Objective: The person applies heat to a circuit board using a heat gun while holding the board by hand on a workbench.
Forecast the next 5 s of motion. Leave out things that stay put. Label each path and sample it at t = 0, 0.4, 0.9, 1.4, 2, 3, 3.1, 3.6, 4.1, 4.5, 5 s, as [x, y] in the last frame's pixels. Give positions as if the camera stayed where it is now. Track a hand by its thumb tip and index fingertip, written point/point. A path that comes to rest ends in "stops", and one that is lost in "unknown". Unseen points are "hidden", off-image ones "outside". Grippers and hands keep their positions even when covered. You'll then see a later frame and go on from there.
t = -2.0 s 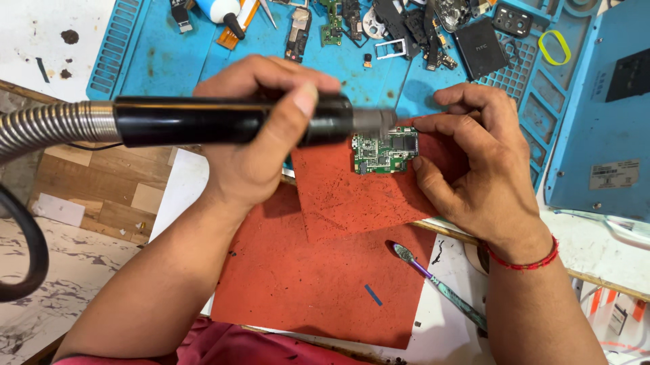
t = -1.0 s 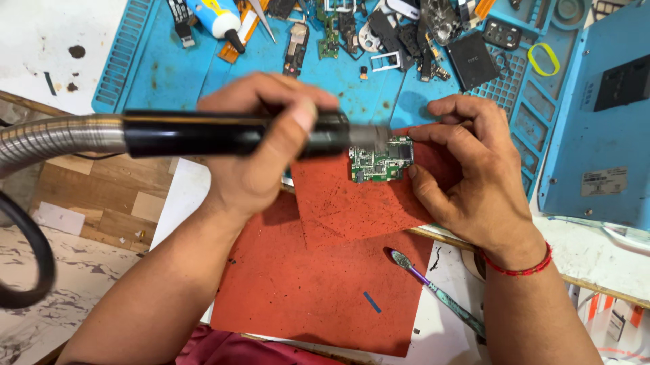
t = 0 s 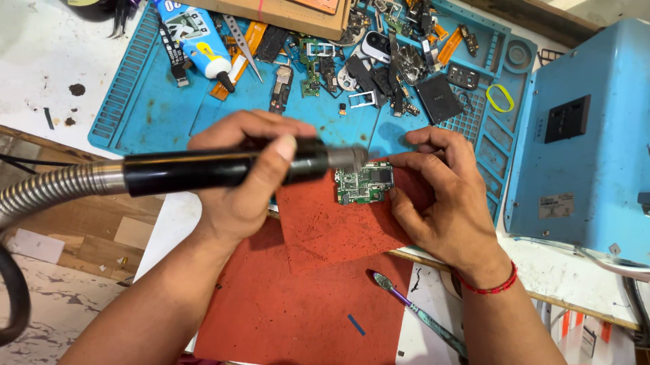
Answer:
black heat gun with metal nozzle: [223, 168] [226, 170] [240, 190] [226, 182] [216, 179] [231, 189] [218, 176] [215, 174] [224, 173] [243, 188] [243, 177]
left hand: [289, 148]/[293, 147] [286, 148]/[291, 147] [298, 170]/[301, 162] [282, 162]/[284, 162] [274, 160]/[283, 157] [295, 176]/[300, 170] [271, 148]/[283, 145] [271, 148]/[281, 148] [284, 144]/[287, 146] [300, 177]/[303, 173] [298, 161]/[304, 160]

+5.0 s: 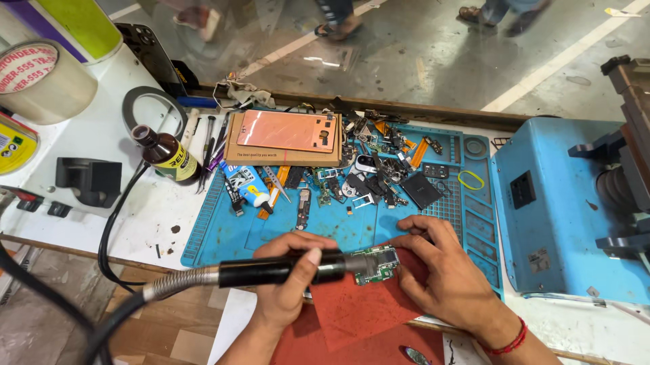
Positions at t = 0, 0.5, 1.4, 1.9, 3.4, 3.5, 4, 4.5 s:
black heat gun with metal nozzle: [279, 270] [268, 270] [268, 273] [267, 271] [263, 268] [267, 274] [285, 275] [281, 276]
left hand: [315, 253]/[320, 252] [301, 247]/[310, 247] [307, 256]/[312, 254] [304, 248]/[306, 247] [300, 251]/[303, 257] [304, 254]/[304, 258] [320, 256]/[319, 255] [316, 256]/[317, 255]

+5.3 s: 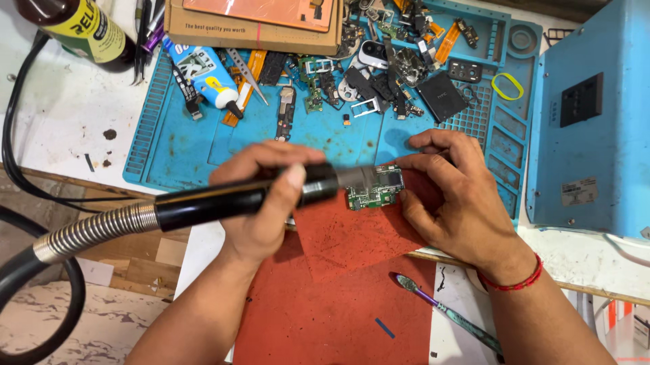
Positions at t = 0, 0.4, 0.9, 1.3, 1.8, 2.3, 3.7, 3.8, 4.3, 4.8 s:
black heat gun with metal nozzle: [246, 197] [251, 201] [243, 195] [249, 197] [247, 201] [248, 199] [237, 193] [231, 195] [241, 200] [247, 199]
left hand: [302, 176]/[304, 171] [306, 176]/[309, 170] [299, 175]/[304, 172] [298, 174]/[302, 169] [299, 177]/[303, 172] [304, 178]/[307, 172] [295, 170]/[298, 167] [290, 167]/[291, 166] [297, 171]/[299, 167] [306, 178]/[308, 168]

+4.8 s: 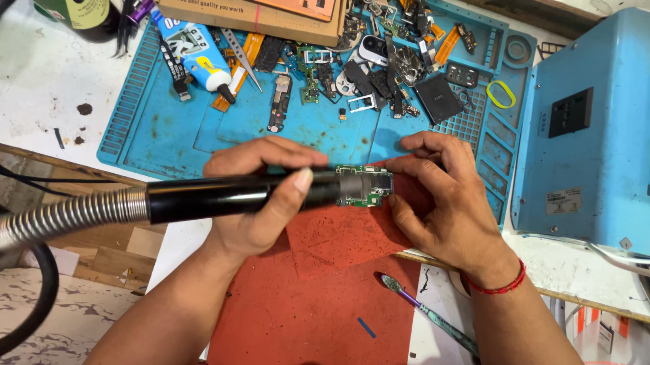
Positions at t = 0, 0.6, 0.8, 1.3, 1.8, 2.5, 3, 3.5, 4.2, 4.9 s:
left hand: [303, 176]/[305, 165] [297, 173]/[300, 167] [299, 173]/[301, 162] [300, 178]/[303, 170] [300, 180]/[302, 169] [301, 175]/[302, 170] [303, 184]/[304, 178] [302, 173]/[302, 166] stops

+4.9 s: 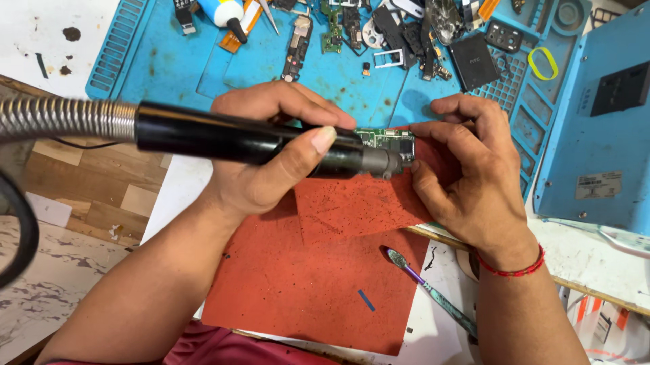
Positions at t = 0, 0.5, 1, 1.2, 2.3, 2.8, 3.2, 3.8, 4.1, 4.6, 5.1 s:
black heat gun with metal nozzle: [246, 141] [238, 138] [236, 127] [253, 142] [241, 135] [241, 135] [237, 144] [238, 139] [240, 137] [236, 146] [245, 141]

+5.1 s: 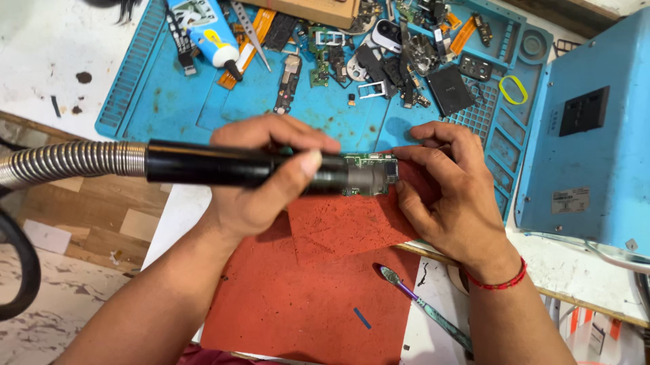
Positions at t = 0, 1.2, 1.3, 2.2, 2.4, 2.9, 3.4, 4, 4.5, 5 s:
black heat gun with metal nozzle: [244, 168] [239, 165] [242, 178] [237, 171] [241, 169] [238, 165] [245, 172] [229, 161] [220, 156] [226, 159]
left hand: [307, 146]/[306, 148] [306, 151]/[303, 150] [307, 159]/[307, 154] [306, 154]/[305, 148] [310, 149]/[310, 145] [309, 145]/[307, 142] [316, 153]/[313, 152] [300, 148]/[301, 142] [294, 137]/[294, 141] [298, 141]/[298, 142]

